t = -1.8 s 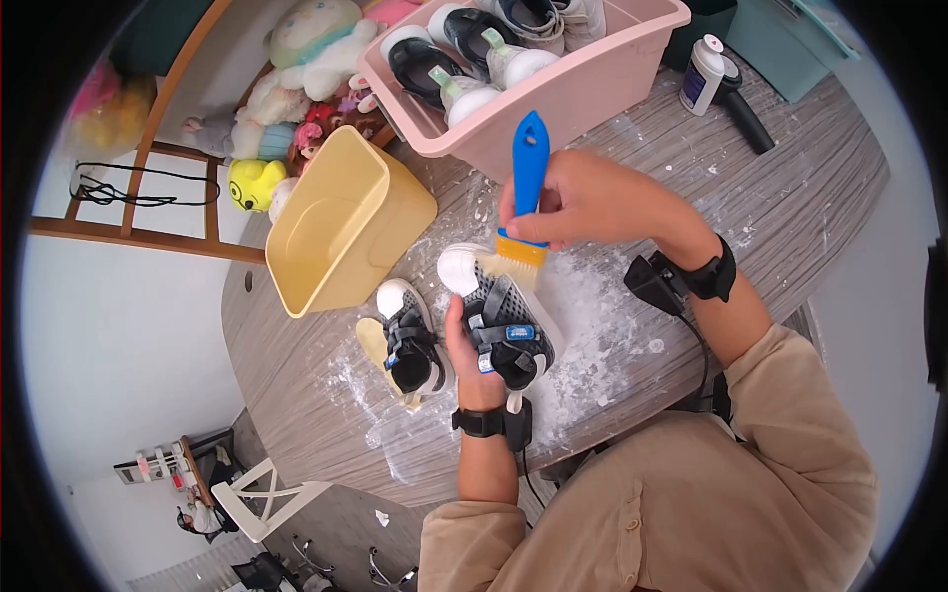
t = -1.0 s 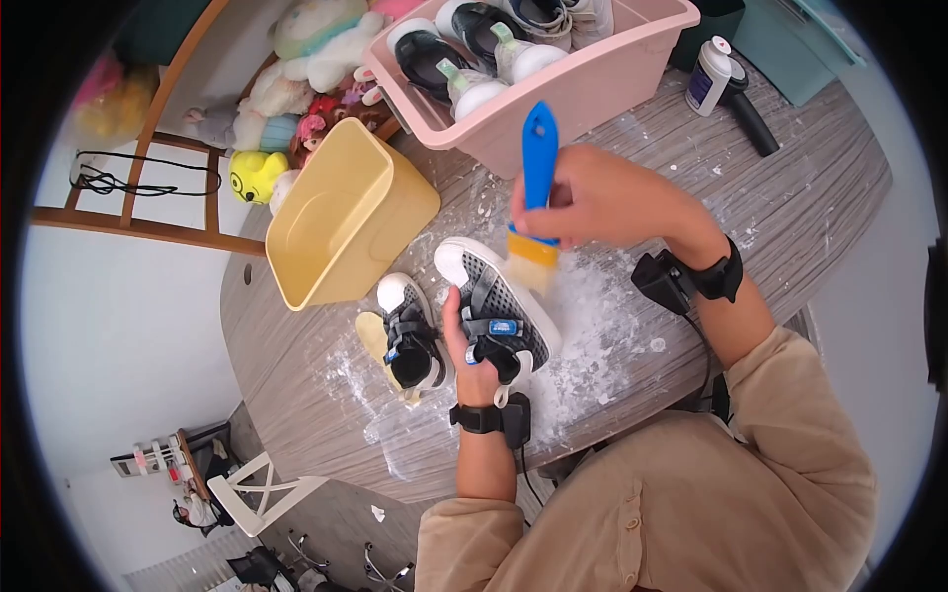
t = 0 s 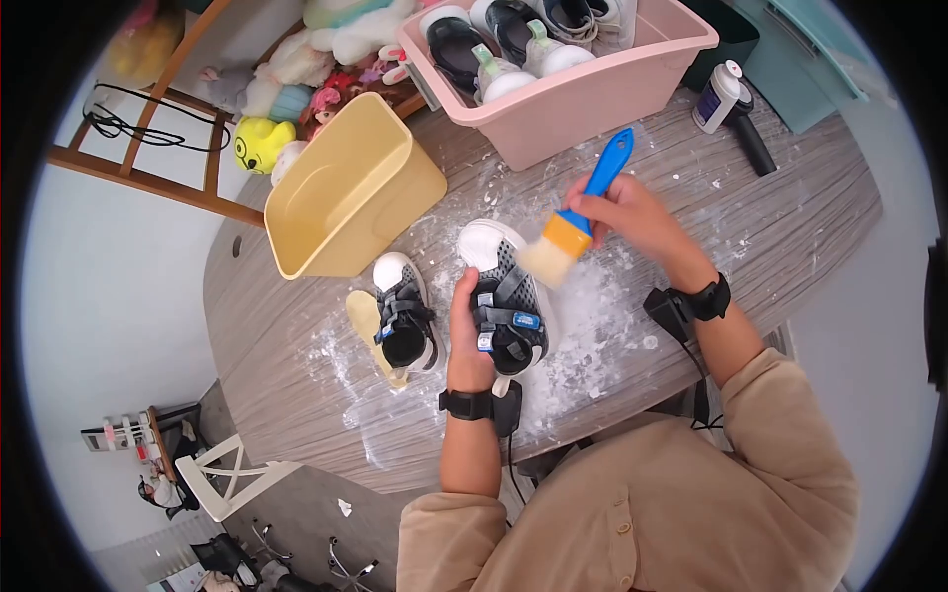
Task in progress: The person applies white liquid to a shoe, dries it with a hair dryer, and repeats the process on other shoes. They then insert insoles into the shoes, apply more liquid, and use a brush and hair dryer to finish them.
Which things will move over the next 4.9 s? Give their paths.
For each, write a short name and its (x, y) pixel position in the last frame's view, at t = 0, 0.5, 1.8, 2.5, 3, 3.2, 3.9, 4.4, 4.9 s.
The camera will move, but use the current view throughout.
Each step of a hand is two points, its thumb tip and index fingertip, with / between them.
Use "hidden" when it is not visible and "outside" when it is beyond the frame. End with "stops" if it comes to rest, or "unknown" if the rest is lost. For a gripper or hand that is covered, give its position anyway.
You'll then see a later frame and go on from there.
gray and white child's sneaker: (507, 296) (524, 305) (512, 299) (518, 302) (519, 300) (520, 298) (518, 294) (517, 294) (536, 304)
blue-handled paintbrush: (581, 212) (597, 195) (587, 217) (590, 211) (594, 220) (598, 226) (597, 215) (601, 203) (616, 204)
left hand: (481, 299)/(482, 263) (491, 286)/(504, 264) (470, 283)/(494, 260) (486, 281)/(500, 273) (500, 309)/(487, 268) (493, 302)/(490, 265) (491, 292)/(495, 260) (474, 268)/(503, 264) (507, 275)/(510, 254)
right hand: (574, 199)/(565, 204) (599, 182)/(583, 188) (586, 207)/(571, 208) (587, 205)/(575, 208) (586, 219)/(576, 219) (588, 220)/(577, 223) (590, 210)/(582, 214) (585, 210)/(575, 205) (574, 227)/(571, 213)

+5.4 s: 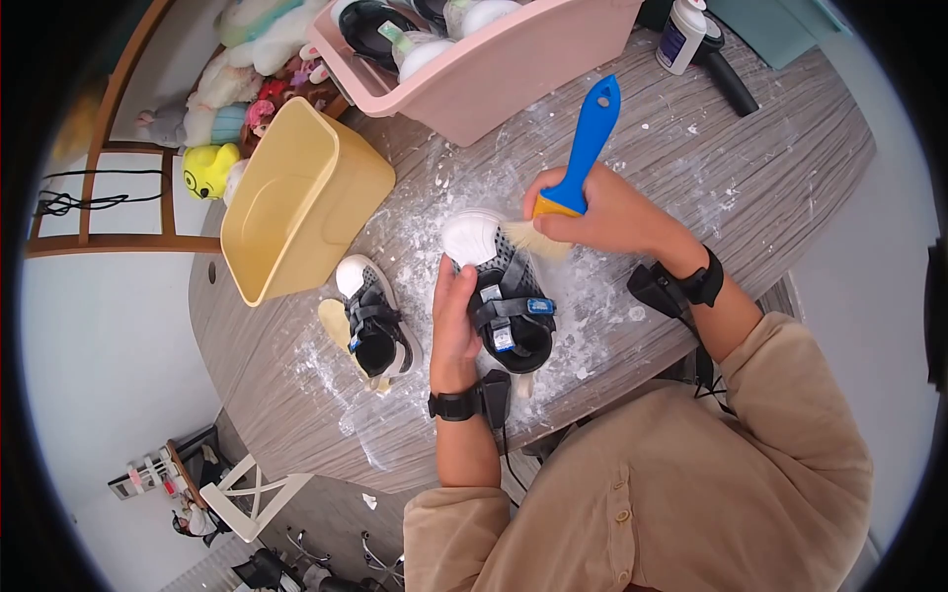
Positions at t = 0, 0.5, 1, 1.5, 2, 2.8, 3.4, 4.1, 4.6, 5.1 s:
gray and white child's sneaker: (504, 290) (504, 290) (504, 288) (503, 286) (496, 288) (489, 286) (485, 284) (476, 284) stops
blue-handled paintbrush: (572, 179) (578, 177) (589, 181) (582, 188) (574, 190) (569, 203) (580, 189) (568, 222) (570, 229) (570, 214)
left hand: (469, 265)/(471, 237) (468, 265)/(470, 239) (468, 264)/(471, 238) (464, 263)/(467, 239) (454, 261)/(467, 244) (439, 260)/(469, 256) (470, 304)/(441, 250) (472, 288)/(435, 257) (416, 268)/(453, 245) (414, 264)/(450, 244)
right hand: (539, 219)/(531, 209) (543, 225)/(530, 209) (543, 222)/(527, 208) (542, 233)/(528, 219) (545, 238)/(532, 227) (545, 257)/(528, 247) (538, 249)/(521, 235) (547, 285)/(525, 272) (547, 298)/(526, 284) (542, 287)/(520, 272)

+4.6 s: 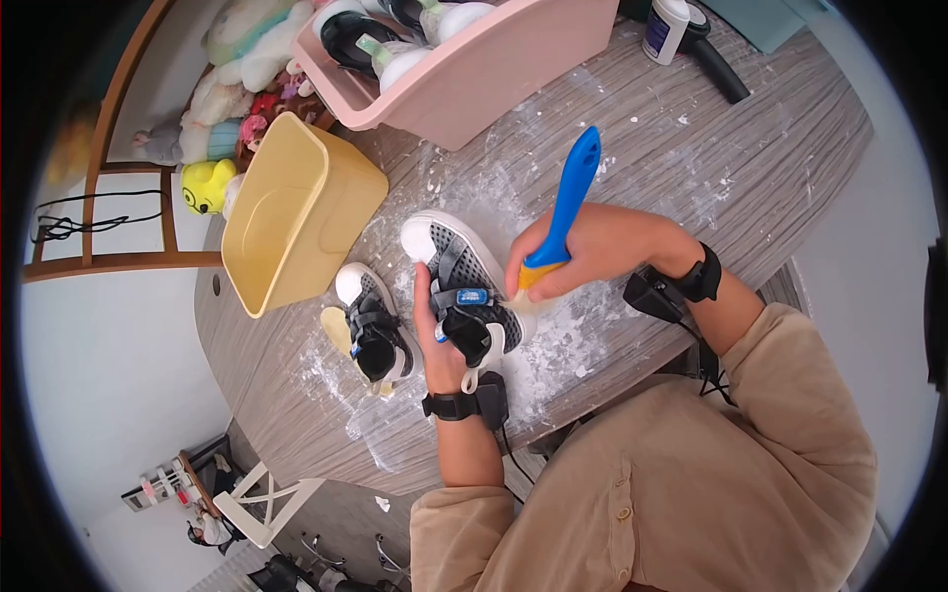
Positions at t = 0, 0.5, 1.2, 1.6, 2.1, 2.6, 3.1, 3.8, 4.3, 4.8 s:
gray and white child's sneaker: (465, 287) (464, 286) (482, 302) (490, 298) (477, 292) (472, 294) (467, 293) (466, 278) (466, 276) (455, 276)
blue-handled paintbrush: (557, 229) (557, 215) (553, 197) (556, 173) (549, 203) (540, 242) (543, 265) (551, 190) (549, 201) (547, 211)
left hand: (410, 274)/(446, 250) (409, 270)/(444, 248) (433, 307)/(453, 256) (443, 280)/(463, 254) (434, 270)/(464, 259) (428, 276)/(458, 260) (420, 273)/(455, 255) (407, 269)/(440, 248) (412, 265)/(441, 246) (402, 269)/(433, 250)
right hand: (537, 299)/(516, 286) (531, 289)/(510, 275) (516, 254)/(496, 240) (515, 216)/(497, 206) (526, 262)/(514, 250) (536, 299)/(523, 282) (545, 321)/(525, 305) (513, 247)/(502, 228) (522, 255)/(508, 245) (530, 269)/(519, 263)

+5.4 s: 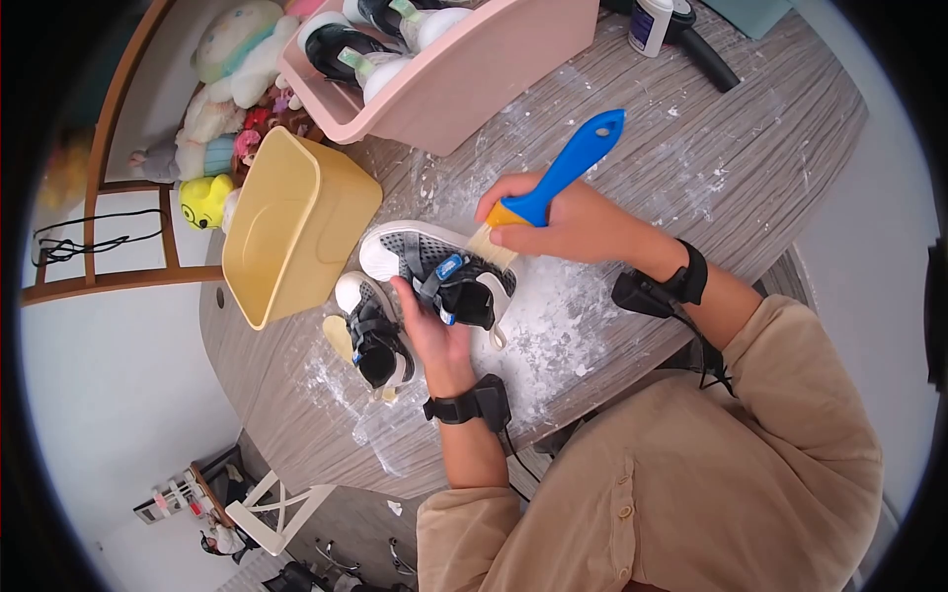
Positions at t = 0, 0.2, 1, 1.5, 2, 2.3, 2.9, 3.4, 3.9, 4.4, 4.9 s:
gray and white child's sneaker: (441, 271) (434, 271) (434, 271) (429, 271) (458, 286) (436, 283) (438, 282) (432, 276) (424, 273) (417, 271) (402, 276)
blue-handled paintbrush: (541, 194) (534, 204) (538, 195) (537, 204) (531, 180) (524, 221) (526, 197) (526, 202) (523, 192) (513, 229) (517, 214)
left hand: (389, 278)/(418, 251) (387, 280)/(416, 253) (387, 280)/(416, 254) (387, 282)/(411, 257) (408, 282)/(431, 258) (396, 278)/(420, 262) (392, 281)/(416, 261) (386, 285)/(413, 245) (391, 291)/(406, 248) (393, 283)/(404, 245) (379, 302)/(402, 241)
right hand: (502, 241)/(490, 224) (511, 257)/(499, 243) (516, 248)/(502, 238) (516, 259)/(501, 246) (498, 216)/(489, 210) (508, 272)/(500, 269) (497, 256)/(485, 242) (498, 254)/(489, 241) (487, 231)/(479, 222) (491, 267)/(481, 257) (485, 249)/(474, 234)

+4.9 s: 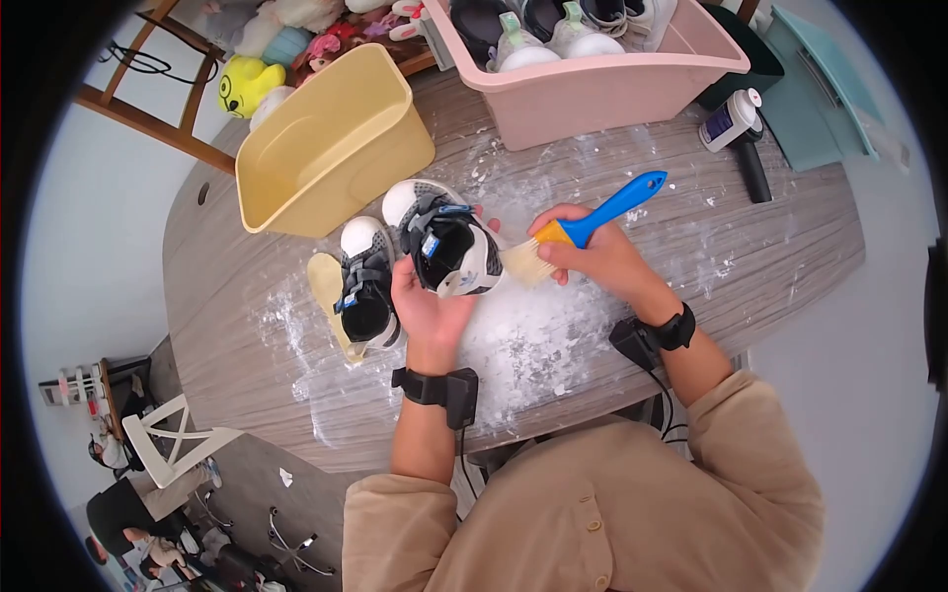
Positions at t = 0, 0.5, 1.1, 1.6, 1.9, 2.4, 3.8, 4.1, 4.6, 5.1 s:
gray and white child's sneaker: (443, 238) (449, 246) (457, 245) (457, 246) (451, 246) (452, 246) (459, 243) (462, 246) (472, 251) (477, 259)
blue-handled paintbrush: (582, 228) (595, 236) (608, 207) (616, 213) (607, 229) (605, 243) (619, 208) (600, 217) (609, 208) (606, 207)
left hand: (412, 253)/(454, 206) (417, 246)/(448, 214) (421, 241)/(452, 215) (429, 241)/(453, 217) (430, 241)/(450, 218) (444, 243)/(453, 221) (427, 238)/(455, 214) (426, 241)/(466, 215) (435, 248)/(478, 216) (429, 257)/(472, 217)
right hand: (542, 245)/(533, 229) (552, 266)/(542, 246) (565, 218)/(561, 199) (566, 229)/(561, 209) (559, 248)/(555, 228) (550, 258)/(548, 235) (570, 217)/(564, 200) (556, 233)/(547, 215) (567, 219)/(558, 206) (568, 220)/(553, 212)

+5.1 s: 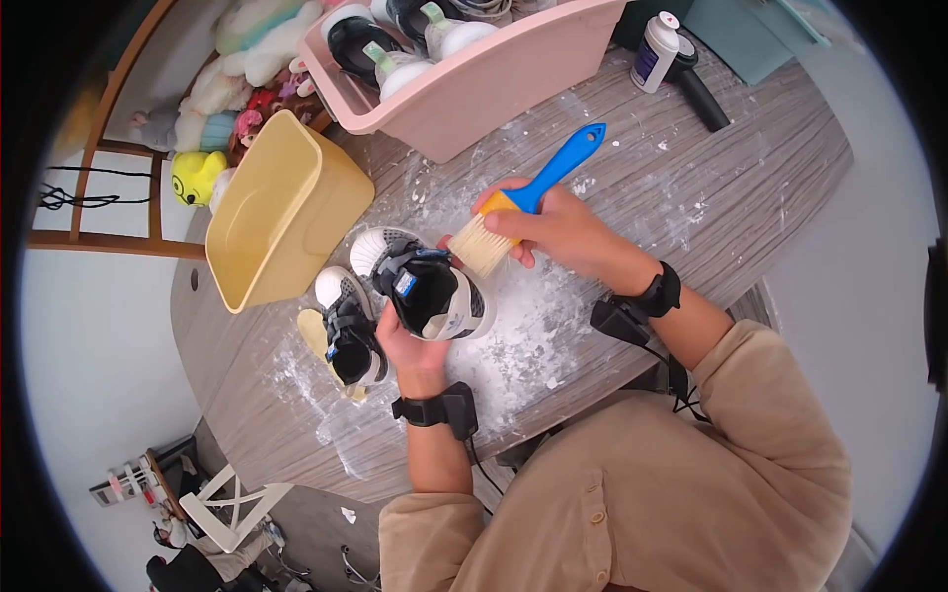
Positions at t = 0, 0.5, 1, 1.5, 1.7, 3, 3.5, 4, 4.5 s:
gray and white child's sneaker: (424, 284) (413, 282) (412, 276) (402, 272) (405, 269) hidden (405, 262) (408, 263) (413, 266)
blue-handled paintbrush: (526, 197) (518, 213) (515, 217) (522, 226) (537, 210) (537, 200) (535, 204) (533, 203) (531, 196)
right hand: (486, 225)/(476, 219) (481, 241)/(469, 236) (480, 245)/(471, 235) (481, 263)/(469, 243) (490, 253)/(479, 234) (497, 245)/(492, 231) (493, 245)/(490, 233) (489, 243)/(487, 230) (487, 239)/(485, 225)

